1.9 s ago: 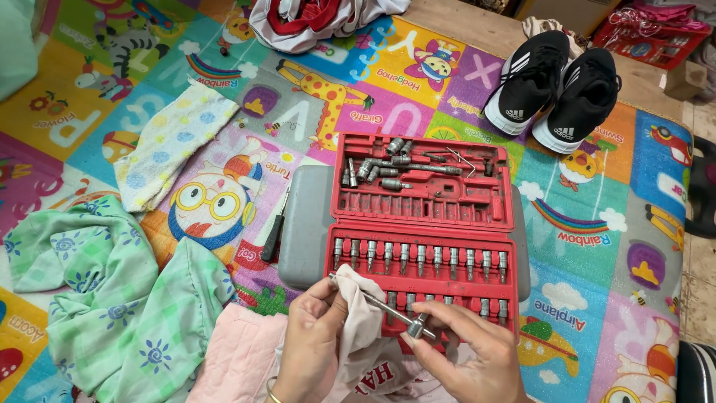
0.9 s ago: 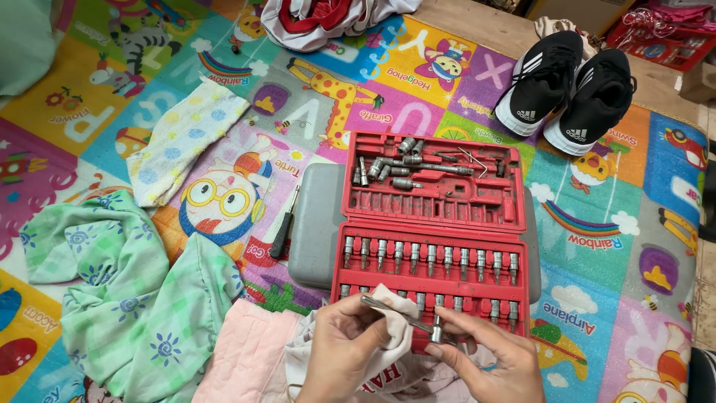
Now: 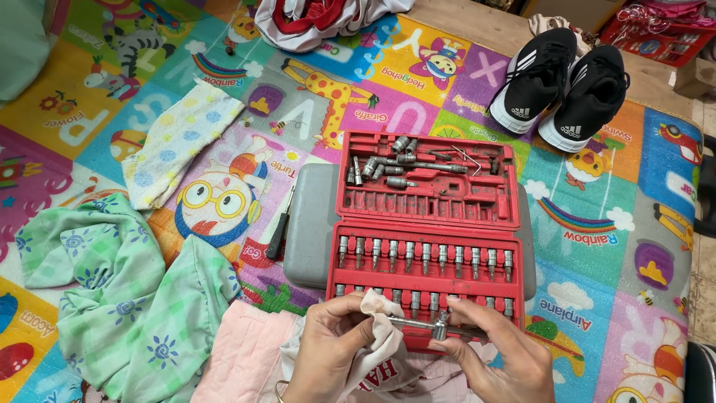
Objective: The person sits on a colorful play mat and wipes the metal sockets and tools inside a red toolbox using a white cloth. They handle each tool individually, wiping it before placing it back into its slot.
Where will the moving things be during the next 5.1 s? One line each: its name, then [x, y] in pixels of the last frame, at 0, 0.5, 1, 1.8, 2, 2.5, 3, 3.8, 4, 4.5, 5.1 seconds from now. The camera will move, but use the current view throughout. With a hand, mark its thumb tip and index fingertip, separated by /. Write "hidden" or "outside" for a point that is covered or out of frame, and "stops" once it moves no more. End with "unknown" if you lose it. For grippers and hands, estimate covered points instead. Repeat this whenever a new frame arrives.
white cleaning cloth: [376, 347] [387, 347] [349, 323] [249, 244] [273, 236] [277, 226] [258, 245] [287, 216] [277, 222] [318, 210] [300, 278]
metal sliding T-handle wrench: [431, 326] [422, 325] [493, 279] [465, 243] [466, 241] [466, 235] [464, 237] [466, 238] [464, 236] [466, 233] [469, 231]
left hand: [380, 320]/[385, 310] [393, 326]/[396, 315] [339, 289]/[350, 288] [340, 218]/[348, 203] [354, 209]/[359, 190] [362, 219]/[358, 195] [317, 193]/[326, 180] [358, 239]/[358, 208] [359, 240]/[353, 200] [326, 193]/[330, 191] [415, 299]/[421, 282]
right hand: [441, 342]/[454, 300] [428, 343]/[443, 323] [492, 288]/[499, 272] [467, 253]/[472, 236] [465, 249]/[469, 234] [467, 243]/[469, 229] [464, 244]/[466, 230] [464, 243]/[466, 229] [463, 245]/[464, 229] [465, 243]/[467, 229] [417, 292]/[406, 274]

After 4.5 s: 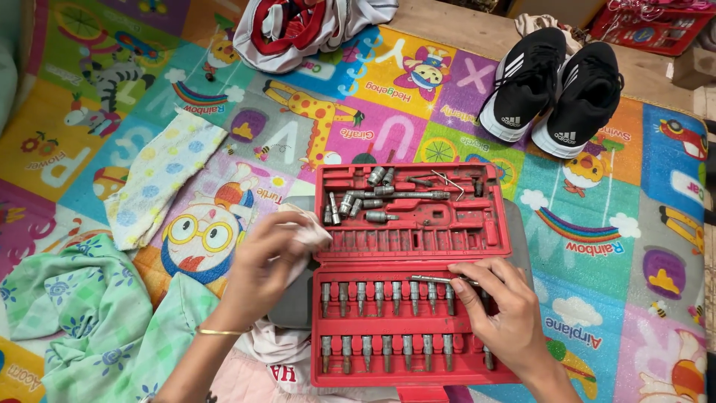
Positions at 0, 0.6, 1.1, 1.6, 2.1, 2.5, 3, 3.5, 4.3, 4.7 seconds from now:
white cleaning cloth: [293, 263] [275, 344] [261, 334] [254, 329] [252, 329] [255, 335] stops
left hand: [301, 243]/[306, 240] [401, 362]/[406, 341] [339, 260]/[304, 225] [337, 258]/[303, 222] [344, 267]/[301, 219] [339, 269]/[300, 221] [335, 268]/[302, 223] [338, 268]/[300, 221] [343, 270]/[303, 222] [345, 269]/[301, 222]
right hand: [456, 285]/[457, 269] [403, 352]/[391, 329] [371, 231]/[372, 219] [345, 232]/[335, 212] [341, 237]/[320, 188] [344, 235]/[315, 184] [340, 228]/[311, 185] [379, 229]/[379, 173] [353, 230]/[328, 181] [357, 232]/[330, 189]

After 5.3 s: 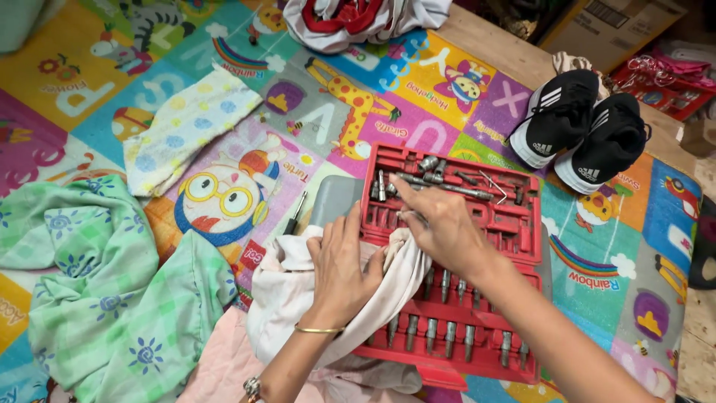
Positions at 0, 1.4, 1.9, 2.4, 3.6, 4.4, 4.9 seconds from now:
left hand: [381, 251]/[354, 198] [388, 251]/[357, 201] [385, 252]/[356, 199] [440, 264]/[390, 188] [435, 260]/[365, 190] stops
right hand: [404, 212]/[392, 173] [416, 220]/[406, 177] [415, 219]/[404, 180] [443, 243]/[440, 215] [430, 229]/[424, 212] [428, 228]/[428, 218] [431, 230]/[430, 220]

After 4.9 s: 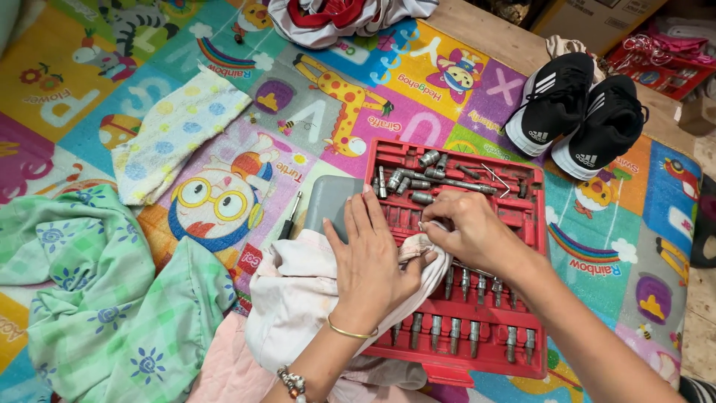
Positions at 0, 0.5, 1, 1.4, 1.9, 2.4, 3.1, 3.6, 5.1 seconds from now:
white cleaning cloth: [302, 297] [301, 299] [299, 294] [300, 295] [298, 296] [304, 294] [323, 308] [372, 310] [305, 329]
left hand: [431, 256]/[361, 191] [426, 256]/[362, 193] [431, 256]/[364, 191] [430, 258]/[364, 190] [433, 256]/[347, 185] [402, 248]/[366, 201] [409, 298]/[402, 305] [358, 265]/[363, 245] [396, 315]/[390, 316]
right hand: [428, 225]/[427, 214] [426, 228]/[425, 222] [443, 220]/[445, 210] [442, 230]/[441, 222] [438, 227]/[437, 219] [385, 210]/[376, 187] [482, 253]/[468, 239] [401, 208]/[408, 183] [414, 352]/[422, 316]

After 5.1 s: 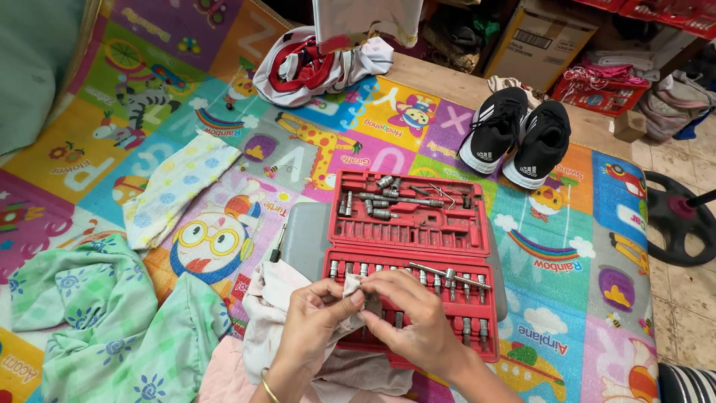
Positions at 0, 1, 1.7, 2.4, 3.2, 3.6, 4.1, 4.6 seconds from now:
white cleaning cloth: [280, 313] [284, 314] [290, 315] [285, 323] [283, 320] [322, 311] stops
small metal socket: hidden hidden hidden hidden [364, 282] [361, 222] [349, 222] [349, 225]
left hand: [355, 296]/[351, 299] [376, 291]/[383, 280] [378, 278]/[379, 274] [374, 275]/[370, 283] [354, 279]/[360, 278] [324, 260]/[331, 264] stops
right hand: [365, 317]/[366, 285] [383, 306]/[380, 286] [392, 294]/[392, 267] [377, 295]/[376, 268] [362, 296]/[369, 278] [369, 222]/[360, 210] [356, 215]/[350, 211] [353, 219]/[354, 212]

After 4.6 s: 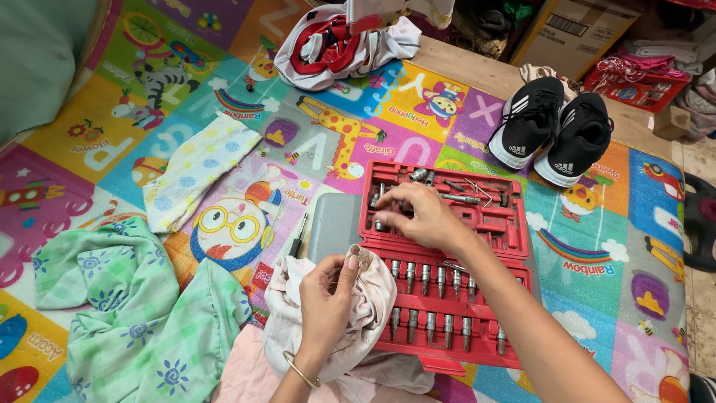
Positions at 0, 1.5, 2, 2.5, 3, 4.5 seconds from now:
white cleaning cloth: [347, 308] [321, 316] [303, 322] [308, 318] [303, 325] [310, 326]
small metal socket: [418, 175] [370, 271] [379, 277] [387, 287] hidden hidden
left hand: [354, 260]/[360, 263] [364, 270]/[358, 262] [375, 281]/[375, 280] [360, 282]/[369, 280] [385, 313]/[380, 294] [394, 311]/[393, 298]
right hand: [381, 215]/[381, 208] [378, 289]/[369, 243] [385, 303]/[396, 262] [389, 309]/[398, 252] [393, 336]/[379, 279] [407, 284]/[399, 314]

